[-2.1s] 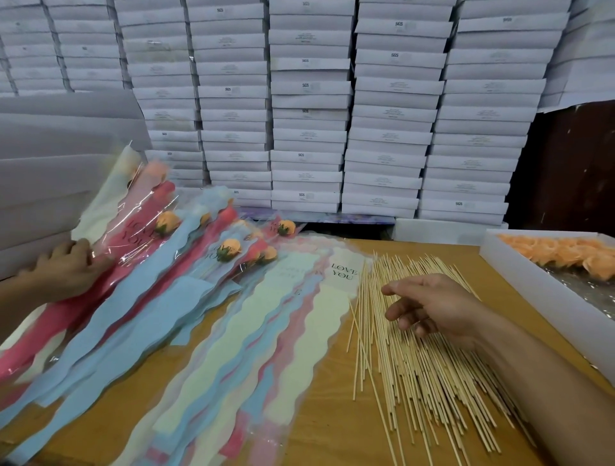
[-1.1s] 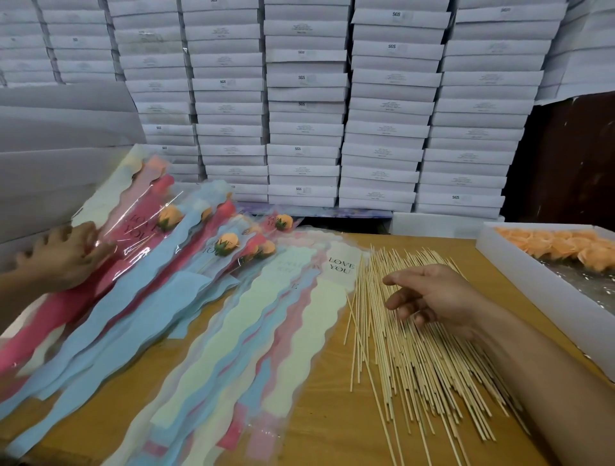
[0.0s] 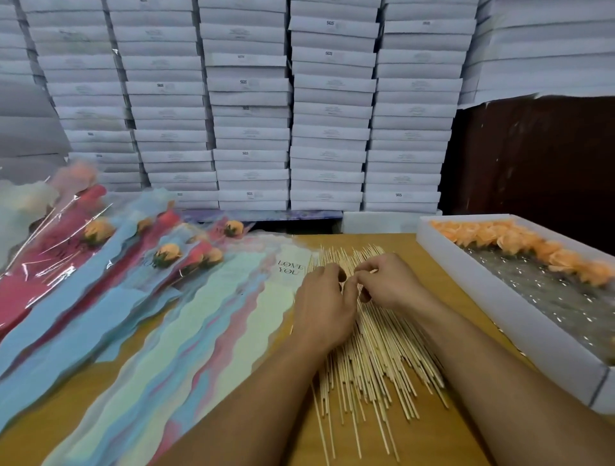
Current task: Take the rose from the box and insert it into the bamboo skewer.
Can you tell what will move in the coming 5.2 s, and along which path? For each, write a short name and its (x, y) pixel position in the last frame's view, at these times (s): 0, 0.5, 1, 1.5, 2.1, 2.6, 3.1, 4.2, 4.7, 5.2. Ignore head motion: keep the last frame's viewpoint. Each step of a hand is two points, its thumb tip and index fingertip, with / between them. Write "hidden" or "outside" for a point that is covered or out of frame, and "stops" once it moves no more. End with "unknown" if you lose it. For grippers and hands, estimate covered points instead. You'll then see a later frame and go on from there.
orange rose head: hidden hidden outside outside hidden hidden (436, 263) (326, 261) (312, 262) (304, 249)
bamboo skewer: hidden hidden hidden hidden hidden hidden hidden hidden (408, 351) (390, 354)
left hand: (353, 272)/(344, 280) (355, 280)/(349, 290) (356, 279)/(350, 293) unknown
right hand: (358, 273)/(351, 281) (365, 259)/(366, 258) (528, 269)/(551, 263) unknown

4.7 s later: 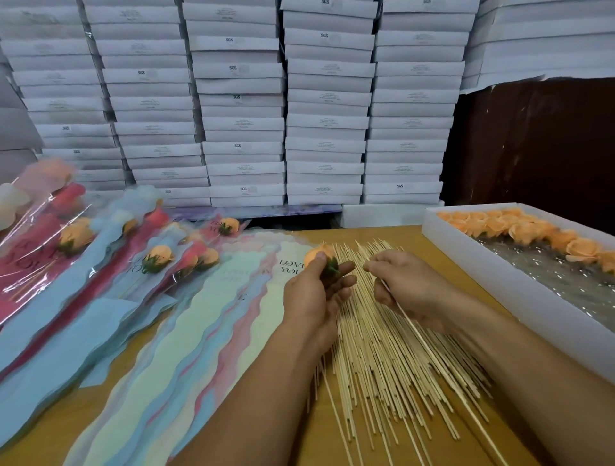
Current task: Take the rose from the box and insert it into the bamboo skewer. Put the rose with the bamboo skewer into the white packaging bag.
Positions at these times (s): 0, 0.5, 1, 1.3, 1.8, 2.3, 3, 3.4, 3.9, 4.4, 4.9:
orange rose head: (321, 261) (312, 248) (308, 240) (308, 239) (308, 239) (308, 238) (308, 254) (328, 238) (346, 232) (342, 237) (338, 245)
bamboo skewer: (432, 356) (420, 364) (419, 361) (422, 364) (426, 365) (425, 365) (411, 372) (443, 367) (443, 364) (434, 361) (430, 366)
white wavy-edged packaging bag: (180, 338) (180, 338) (180, 338) (180, 338) (180, 338) (180, 338) (180, 338) (180, 338) (180, 338) (180, 338) (195, 373)
left hand: (323, 257)/(338, 262) (310, 244)/(326, 247) (308, 237)/(323, 239) (308, 237)/(323, 239) (310, 237)/(322, 240) (311, 238)/(323, 239) (310, 251)/(319, 252) (315, 248)/(333, 262) (294, 259)/(293, 267) (229, 291)/(219, 308) (220, 290)/(219, 307)
right hand: (369, 261)/(360, 268) (349, 286)/(315, 249) (345, 281)/(312, 247) (345, 284)/(312, 248) (347, 286)/(313, 249) (346, 285)/(313, 251) (338, 286)/(312, 266) (355, 269)/(334, 273) (369, 261)/(350, 261) (365, 266)/(347, 264) (364, 275)/(346, 281)

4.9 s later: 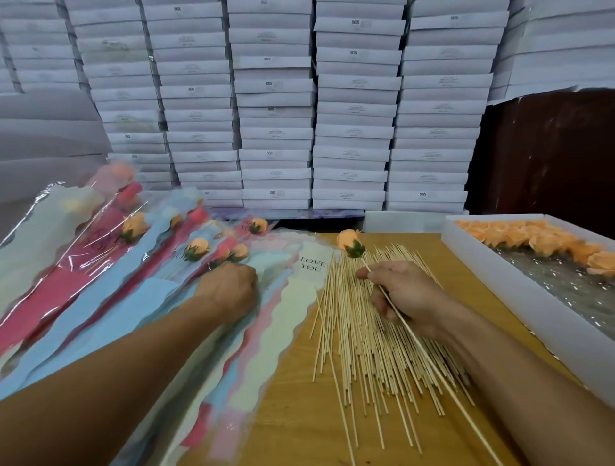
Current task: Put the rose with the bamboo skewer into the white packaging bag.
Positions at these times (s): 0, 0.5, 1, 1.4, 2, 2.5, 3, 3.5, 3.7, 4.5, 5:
orange rose head: (351, 243) (383, 233) (393, 224) (433, 226) (418, 229) (359, 240) (360, 239) (355, 250) (353, 251) (372, 251) (403, 201)
bamboo skewer: (429, 357) (420, 352) (425, 346) (417, 344) (412, 354) (420, 353) (417, 349) (426, 356) (428, 358) (458, 359) (395, 271)
white wavy-edged packaging bag: (223, 331) (298, 334) (338, 339) (348, 335) (375, 346) (342, 343) (347, 349) (353, 352) (357, 351) (356, 363) (348, 370)
left hand: (246, 278)/(244, 292) (332, 278)/(326, 294) (407, 295)/(390, 269) (345, 300)/(340, 321) (332, 273)/(331, 355) (336, 257)/(323, 244) (331, 277)/(331, 273) (321, 275)/(322, 273) (327, 273)/(322, 272) (343, 295)/(340, 295) (347, 310)/(360, 314)
right hand: (372, 272)/(356, 276) (373, 256)/(373, 264) (370, 270)/(382, 262) (397, 250)/(414, 256) (383, 259)/(399, 260) (351, 277)/(363, 285) (350, 287)/(358, 293) (347, 296)/(361, 304) (347, 295)/(359, 304) (385, 273)/(372, 282) (395, 224)/(383, 226)

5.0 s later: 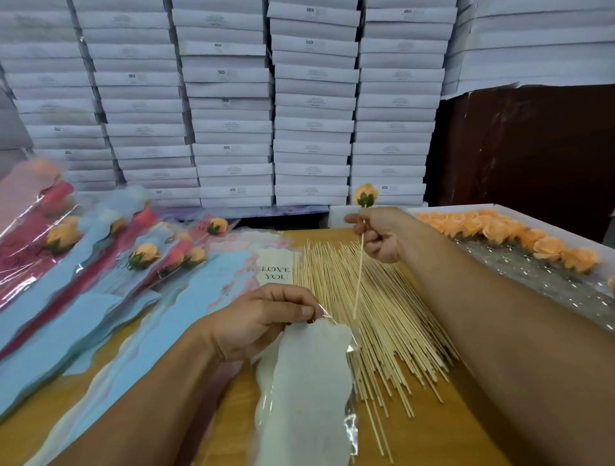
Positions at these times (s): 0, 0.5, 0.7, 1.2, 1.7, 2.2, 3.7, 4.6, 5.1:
orange rose head: (365, 195) (363, 192) (353, 194) (311, 217) (336, 245) (317, 263) (314, 298) (257, 272) (291, 226)
bamboo skewer: (360, 267) (344, 261) (339, 262) (312, 319) (325, 330) hidden hidden hidden hidden
white wavy-edged packaging bag: (307, 396) (303, 397) (312, 391) (313, 378) (305, 377) (301, 369) (305, 364) (331, 360) (325, 339)
left hand: (312, 314)/(325, 318) (314, 312)/(325, 318) (315, 304)/(323, 308) (299, 277)/(313, 276) (313, 295)/(322, 298) (316, 273)/(313, 279) (308, 272)/(308, 279) (239, 246)/(243, 250) (250, 237)/(244, 232)
right hand: (359, 219)/(346, 222) (354, 218)/(341, 224) (342, 226)/(330, 231) (307, 254)/(293, 273) (336, 240)/(327, 237) (318, 248)/(309, 257) (306, 273)/(315, 272) (311, 347)/(318, 348) (300, 296)/(303, 303)

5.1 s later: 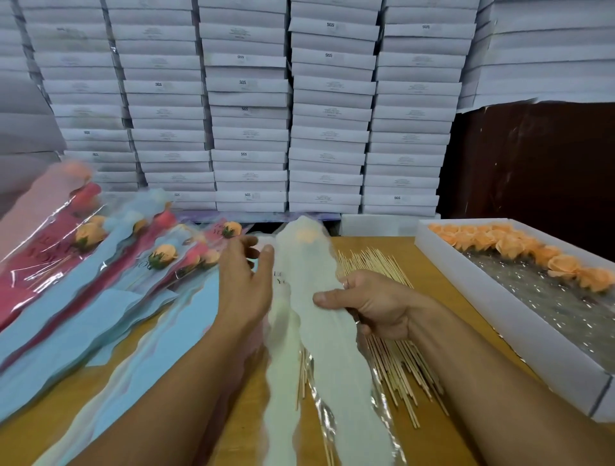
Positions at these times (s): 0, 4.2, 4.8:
orange rose head: (306, 234) (25, 177) (25, 177)
white wavy-edged packaging bag: (334, 346) outside outside
left hand: (265, 243)/(260, 238) (72, 245)/(21, 223) (373, 286)/(348, 293)
right hand: (311, 303)/(314, 310) (369, 246)/(352, 261) (376, 249)/(363, 261)

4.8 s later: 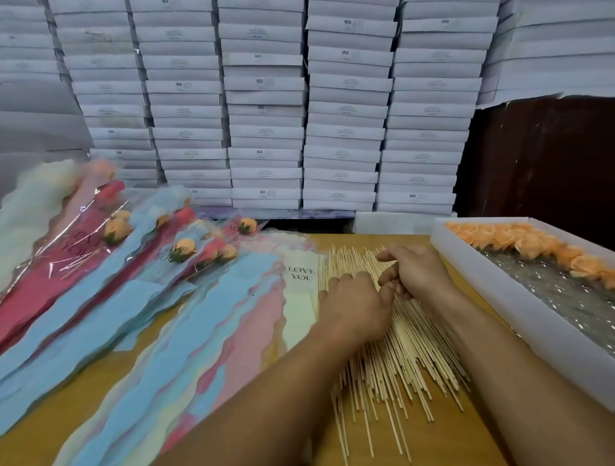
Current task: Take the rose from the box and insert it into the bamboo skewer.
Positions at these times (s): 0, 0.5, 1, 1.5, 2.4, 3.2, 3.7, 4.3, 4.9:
orange rose head: (609, 277) (609, 277) hidden hidden outside (472, 258) (437, 251) (430, 242) (415, 238)
left hand: (388, 282)/(362, 289) (385, 285)/(371, 286) (383, 284)/(371, 285) (383, 286)/(371, 288) (384, 286)/(371, 289) (413, 289)/(399, 265) (378, 274)/(369, 283) (373, 269)/(367, 279) (364, 258)/(360, 267)
right hand: (392, 246)/(378, 257) (405, 249)/(401, 261) (551, 255)/(577, 243) (603, 288)/outside outside (392, 262)/(403, 277) (393, 264)/(406, 283) (390, 290)/(398, 290) (391, 282)/(386, 281)

